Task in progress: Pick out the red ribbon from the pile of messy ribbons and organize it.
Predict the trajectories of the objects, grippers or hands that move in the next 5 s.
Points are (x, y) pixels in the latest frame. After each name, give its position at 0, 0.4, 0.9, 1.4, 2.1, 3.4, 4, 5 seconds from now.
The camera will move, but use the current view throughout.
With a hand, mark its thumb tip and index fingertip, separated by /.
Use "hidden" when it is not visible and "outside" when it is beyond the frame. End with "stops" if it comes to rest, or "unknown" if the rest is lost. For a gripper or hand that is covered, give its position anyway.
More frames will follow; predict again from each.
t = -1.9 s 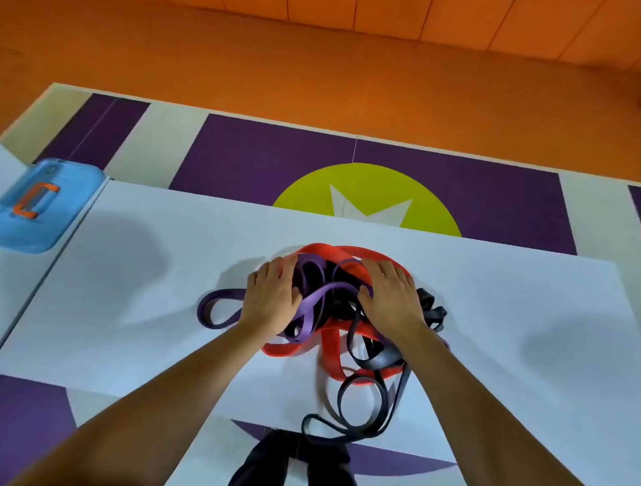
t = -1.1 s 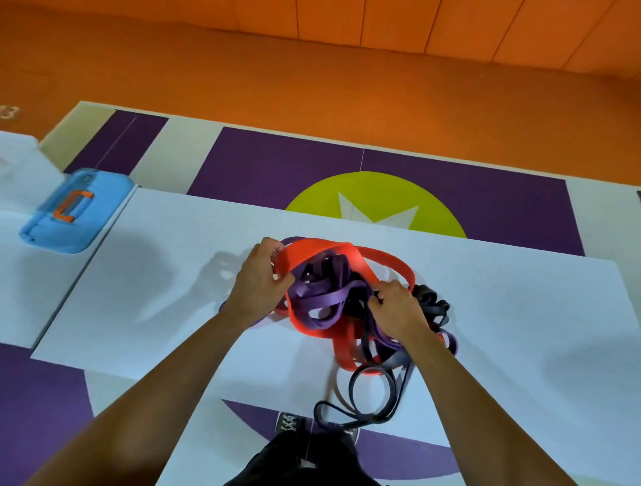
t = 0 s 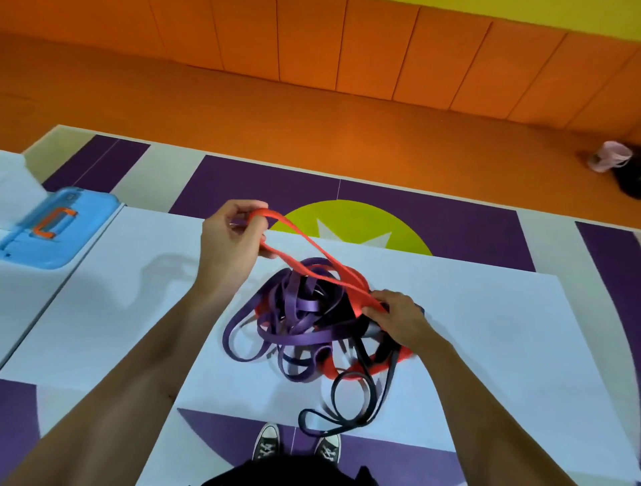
red ribbon: (335, 276) (354, 259) (358, 256) (417, 267) (444, 283) (393, 288) (421, 304) (437, 332)
bunch of black ribbons: (356, 356) (356, 356) (356, 345) (357, 343) (337, 340) (330, 354) (321, 350) (290, 325)
left hand: (256, 220)/(263, 208) (284, 270)/(279, 247) (345, 341)/(342, 296) (285, 382)/(298, 356) (253, 319)/(243, 319) (346, 345)/(360, 320) (307, 348)/(321, 323) (359, 358)/(352, 340)
right hand: (364, 308)/(363, 307) (366, 265)/(358, 264) (347, 224)/(348, 237) (429, 212)/(415, 239) (453, 224)/(446, 241) (386, 302)/(395, 284) (429, 288)/(430, 286) (456, 303)/(461, 303)

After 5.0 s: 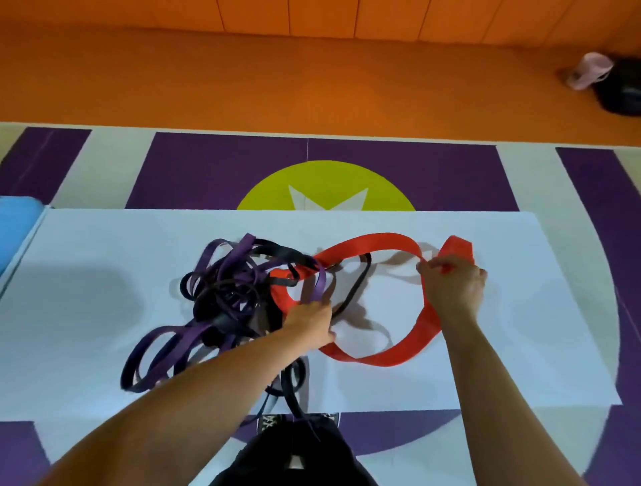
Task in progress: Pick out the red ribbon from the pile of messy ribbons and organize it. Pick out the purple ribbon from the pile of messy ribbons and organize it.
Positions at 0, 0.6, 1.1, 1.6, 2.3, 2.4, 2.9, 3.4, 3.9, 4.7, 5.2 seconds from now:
red ribbon: (406, 296) (440, 289) (488, 309) (459, 333) (537, 372) (537, 353) (612, 340) (574, 325) (574, 330) (470, 332) (470, 332)
bunch of black ribbons: (260, 306) (264, 298) (258, 301) (269, 295) stops
left hand: (329, 332)/(321, 314) (223, 268)/(221, 266) (285, 294)/(265, 316) (396, 349)/(383, 288) (416, 367)/(415, 363) (415, 337)/(417, 336) (500, 287)/(522, 276) (462, 316)/(460, 299) (444, 343)/(453, 322) (241, 330)/(259, 296) (233, 319)/(236, 309)
right hand: (423, 263)/(428, 262) (523, 227)/(524, 227) (565, 227)/(574, 231) (469, 292)/(474, 287) (564, 284)/(572, 286) (552, 300)/(562, 297) (531, 332)/(536, 320) (509, 344)/(513, 318) (504, 349)/(515, 329) (332, 318)/(328, 301) (292, 318)/(289, 303)

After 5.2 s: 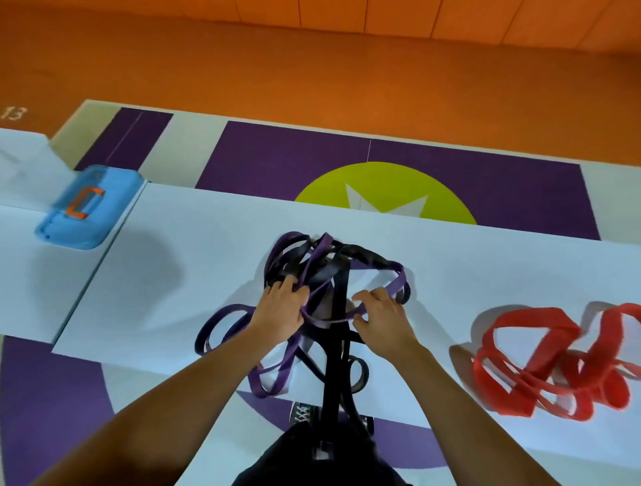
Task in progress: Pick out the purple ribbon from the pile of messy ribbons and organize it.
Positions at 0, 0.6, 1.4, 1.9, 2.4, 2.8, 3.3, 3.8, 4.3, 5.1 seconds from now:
purple ribbon: hidden (365, 220) (346, 179) (321, 205) (297, 180) (271, 234) (280, 228) (282, 220) (239, 240) (221, 218)
purple ribbon: hidden (234, 369) (234, 369) (234, 369) (234, 369) (234, 369) (234, 369) (265, 377) (290, 347) (292, 335)
bunch of black ribbons: (330, 306) (330, 306) (330, 306) (330, 306) (330, 306) (330, 306) (330, 306) (341, 347) (350, 341) (337, 342)
left hand: (299, 308)/(303, 299) (376, 187)/(370, 185) (316, 104)/(320, 102) (281, 257)/(275, 223) (342, 221)/(331, 215) (278, 198)/(278, 231) (239, 167)/(254, 184) (205, 202)/(221, 216) (110, 211)/(129, 217) (154, 180)/(174, 187)
right hand: (358, 317)/(355, 301) (350, 240)/(366, 221) (332, 242)/(324, 248) (363, 149)/(349, 156) (279, 90)/(274, 118) (326, 239)/(330, 230) (331, 288)/(331, 281) (354, 190)/(361, 193) (417, 226)/(423, 226) (295, 249)/(306, 248)

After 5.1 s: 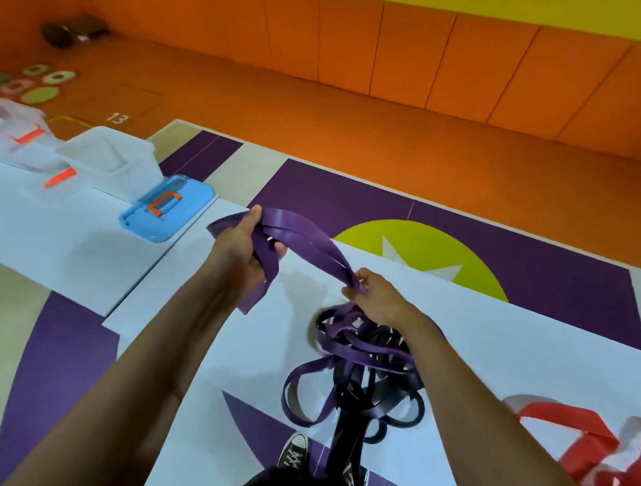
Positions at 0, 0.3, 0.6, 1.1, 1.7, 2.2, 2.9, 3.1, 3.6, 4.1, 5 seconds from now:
purple ribbon: (295, 246) (296, 227) (285, 221) (272, 257) (268, 268) (268, 299) (211, 297) (224, 296) (197, 240) (203, 243) (231, 276)
purple ribbon: (340, 359) (340, 359) (340, 359) (340, 359) (340, 359) (341, 362) (369, 341) (363, 352) (346, 326) (338, 308) (395, 343)
bunch of black ribbons: (369, 386) (369, 386) (369, 386) (369, 386) (357, 380) (352, 385) (377, 386) (374, 387) (354, 347) (341, 344) (371, 384)
left hand: (262, 206)/(273, 214) (239, 216)/(251, 223) (280, 248)/(295, 253) (325, 289)/(330, 279) (298, 296)/(302, 285) (282, 326)/(285, 313) (215, 292)/(204, 289) (227, 291)/(216, 288) (230, 272)/(211, 244) (241, 284)/(222, 251) (347, 365)/(351, 354)
right hand: (343, 286)/(353, 288) (361, 214)/(363, 221) (319, 186)/(317, 189) (317, 207)/(318, 213) (343, 338)/(322, 332) (329, 333)/(327, 330) (415, 312)/(419, 326) (390, 318)/(403, 329) (347, 330)/(357, 310) (336, 323)/(340, 305) (445, 318)/(436, 315)

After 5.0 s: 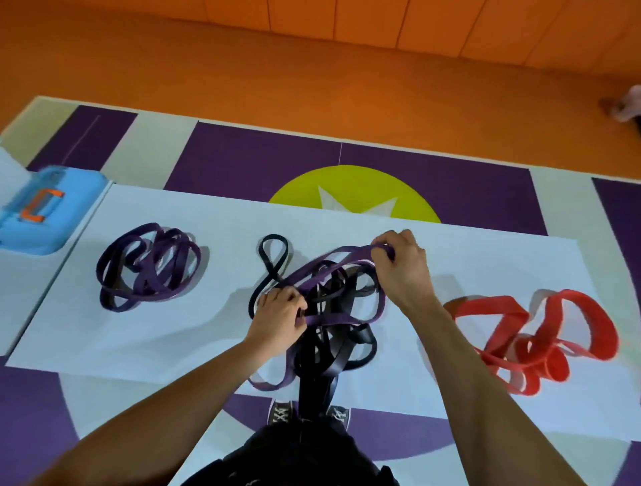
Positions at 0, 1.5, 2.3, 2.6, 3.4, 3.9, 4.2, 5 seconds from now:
purple ribbon: (330, 291) (266, 224) (250, 271) (242, 258) (251, 231) (266, 256) (274, 265) (239, 262)
bunch of black ribbons: (325, 331) (329, 351) (329, 351) (329, 351) (329, 351) (329, 351) (329, 351) (328, 327)
left hand: (300, 319)/(301, 308) (208, 171)/(215, 183) (310, 239)/(285, 214) (258, 200)/(264, 198) (205, 180)/(225, 177) (224, 206)/(223, 197) (260, 238)/(256, 229) (266, 252)/(258, 258)
right hand: (380, 249)/(371, 248) (322, 246)/(322, 248) (255, 203)/(246, 186) (279, 227)/(285, 178) (352, 243)/(343, 241) (334, 229)/(337, 214) (319, 240)/(317, 217) (319, 279)/(333, 267)

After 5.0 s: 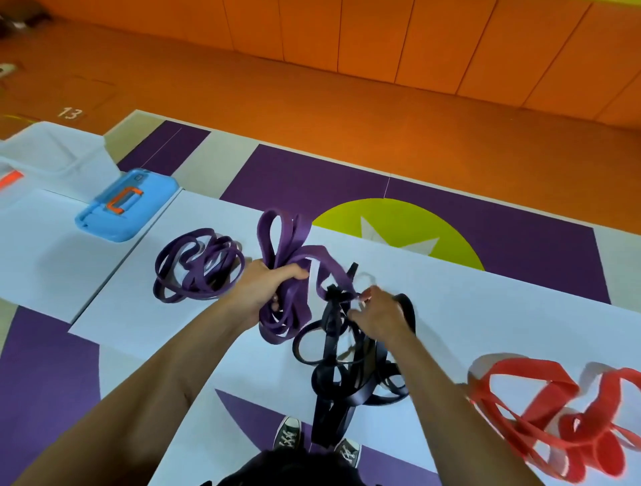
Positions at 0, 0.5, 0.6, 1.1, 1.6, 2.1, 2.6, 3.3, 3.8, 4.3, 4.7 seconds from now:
purple ribbon: (290, 276) (273, 280) (271, 285) (273, 299) (289, 285) (285, 261) (289, 276) (308, 302) (296, 308) (285, 307) (283, 302)
bunch of black ribbons: (351, 359) (350, 354) (349, 357) (349, 360) (359, 379) (344, 391) (360, 357) (363, 356) (356, 358) stops
left hand: (306, 275)/(298, 279) (287, 277)/(291, 278) (280, 283)/(286, 285) (275, 284)/(271, 295) (302, 280)/(295, 288) (311, 241)/(302, 264) (301, 279)/(289, 283) (326, 303)/(316, 308) (315, 304)/(307, 313) (306, 303)/(295, 314) (298, 295)/(292, 304)
right hand: (348, 311)/(362, 302) (326, 312)/(326, 322) (324, 310)/(327, 326) (361, 266)/(378, 295) (359, 282)/(353, 307) (330, 283)/(323, 298) (406, 237)/(403, 227) (390, 290)/(389, 300) (358, 317)/(362, 313) (356, 318)/(363, 309) (375, 318)/(378, 304)

